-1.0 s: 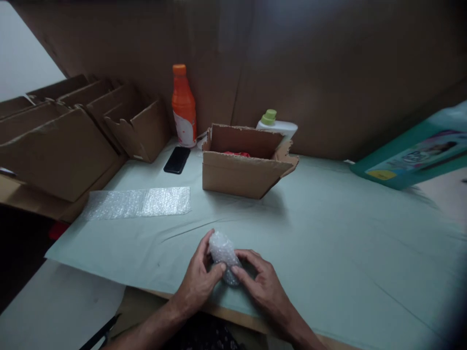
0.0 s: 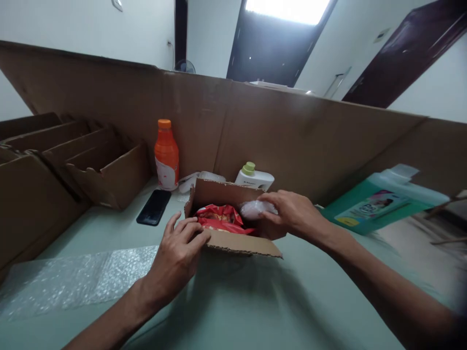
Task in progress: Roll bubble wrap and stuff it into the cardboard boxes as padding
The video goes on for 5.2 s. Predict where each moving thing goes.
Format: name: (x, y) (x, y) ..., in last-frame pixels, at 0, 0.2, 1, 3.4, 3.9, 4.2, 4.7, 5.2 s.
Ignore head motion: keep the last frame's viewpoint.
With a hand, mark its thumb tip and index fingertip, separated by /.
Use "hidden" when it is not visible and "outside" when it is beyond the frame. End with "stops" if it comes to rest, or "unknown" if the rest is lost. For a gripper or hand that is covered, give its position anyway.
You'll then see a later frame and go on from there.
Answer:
bubble wrap strip: (257, 209) (245, 215) (251, 213) hidden hidden hidden hidden hidden
cardboard box with red packets: (230, 221) (230, 220) (225, 213) (370, 244) stops
cardboard box with red and white snack packets: (111, 175) (111, 175) (111, 175) (111, 175) (111, 175) (111, 175) (111, 175) (87, 198)
left hand: (198, 239)/(212, 236) (198, 236)/(212, 232) (203, 247)/(190, 215) outside/(276, 341) (176, 339)/(185, 314) (113, 313)/(122, 290) (114, 322)/(124, 300) (56, 311)/(51, 288)
right hand: (262, 209)/(257, 202) (255, 214)/(256, 218) (255, 251)/(256, 237) (426, 317)/outside unknown

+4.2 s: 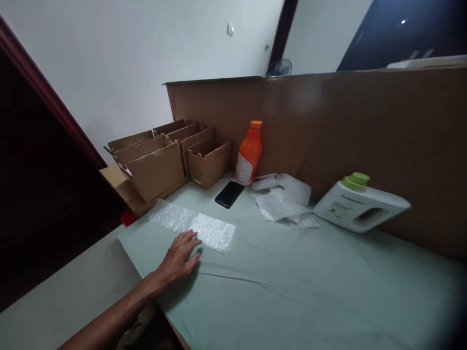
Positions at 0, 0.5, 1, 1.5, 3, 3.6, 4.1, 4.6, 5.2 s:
long bubble wrap strip: (193, 226) (193, 226) (193, 226) (193, 226) (193, 226) (166, 246) (226, 310) (240, 324) (234, 318)
cardboard box with red and white snack packets: (209, 160) (209, 160) (197, 176) (199, 230) (302, 275) (292, 252) (279, 239) (276, 242) (295, 237)
left hand: (196, 254)/(202, 244) (194, 261)/(202, 252) (173, 234)/(171, 221) (171, 230)/(166, 210) (232, 282)/(230, 251) (193, 244)/(196, 243) (237, 340)/(259, 330) (233, 248)/(234, 229) (184, 265)/(185, 258)

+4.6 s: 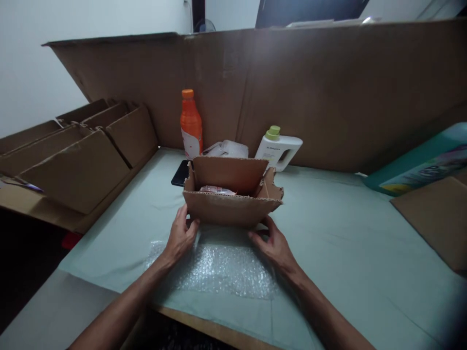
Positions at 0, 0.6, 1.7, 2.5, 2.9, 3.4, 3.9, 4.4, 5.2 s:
long bubble wrap strip: (215, 269) (211, 267) (229, 256) (230, 258) (230, 258) (231, 274) (217, 310) (222, 264) (224, 264)
cardboard box with red and white snack packets: (229, 196) (239, 186) (239, 186) (238, 185) (241, 179) stops
left hand: (196, 216)/(194, 200) (157, 252)/(157, 245) (206, 240)/(210, 219) (209, 201)/(202, 181) (204, 210)/(202, 189) (171, 238)/(172, 236) (227, 237)/(240, 224) (205, 278)/(208, 250) (205, 283)/(211, 264)
right hand: (249, 228)/(252, 213) (260, 260)/(262, 253) (251, 240)/(249, 223) (260, 214)/(263, 202) (270, 220)/(270, 207) (284, 284)/(279, 253) outside (246, 307)/(250, 270) (235, 302)/(230, 288)

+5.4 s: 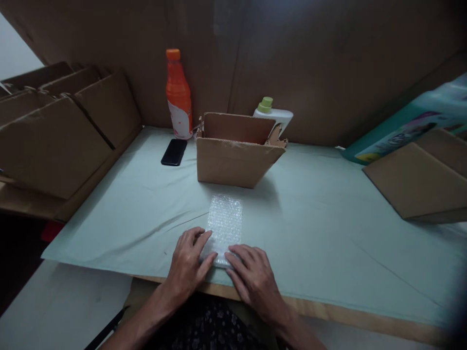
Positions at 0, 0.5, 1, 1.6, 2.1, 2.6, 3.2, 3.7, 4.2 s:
long bubble wrap strip: (224, 230) (225, 232) (227, 240) (221, 251) (273, 229) (335, 203) (323, 204) (314, 204) (314, 204)
cardboard box with red and white snack packets: (236, 151) (236, 151) (236, 151) (236, 151) (236, 151) (235, 172) (238, 183) (233, 185) (207, 195)
left hand: (209, 251)/(212, 233) (211, 239)/(214, 225) (211, 235)/(214, 220) (215, 250)/(206, 221) (222, 164)/(229, 136) (217, 183)/(228, 184) (211, 198)/(225, 194) (191, 212)/(177, 190) (180, 223)/(166, 202)
right hand: (233, 267)/(225, 258) (232, 259)/(226, 248) (234, 254)/(231, 240) (234, 260)/(229, 240) unknown

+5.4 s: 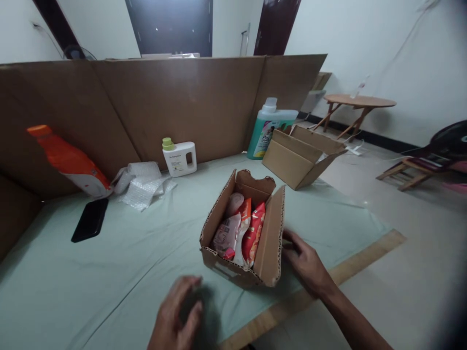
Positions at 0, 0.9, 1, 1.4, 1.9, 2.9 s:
cardboard box with red and white snack packets: (244, 230) (272, 231) (285, 231) (385, 218) (372, 204) (374, 201)
right hand: (276, 243)/(273, 228) (284, 277)/(284, 248) (299, 277)/(297, 251) (396, 258)/(401, 237) (392, 237)/(393, 222) (410, 211)/(421, 209)

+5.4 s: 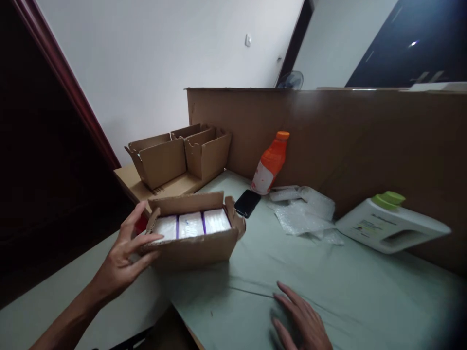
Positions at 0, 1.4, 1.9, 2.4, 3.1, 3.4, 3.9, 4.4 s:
cardboard box with white and purple tissue packs: (193, 231) hidden hidden (298, 287) (295, 280) (306, 253) (303, 248) (338, 267)
bubble wrap sheet: (306, 214) (307, 218) (349, 199) outside outside outside (423, 322) hidden
bubble wrap sheet: hidden hidden (340, 202) outside outside stops
right hand: (280, 322)/(275, 299) (324, 222)/(313, 212) (385, 190)/(377, 193) outside outside/(382, 349) (382, 348)/(371, 302) (403, 302)/(386, 295) outside

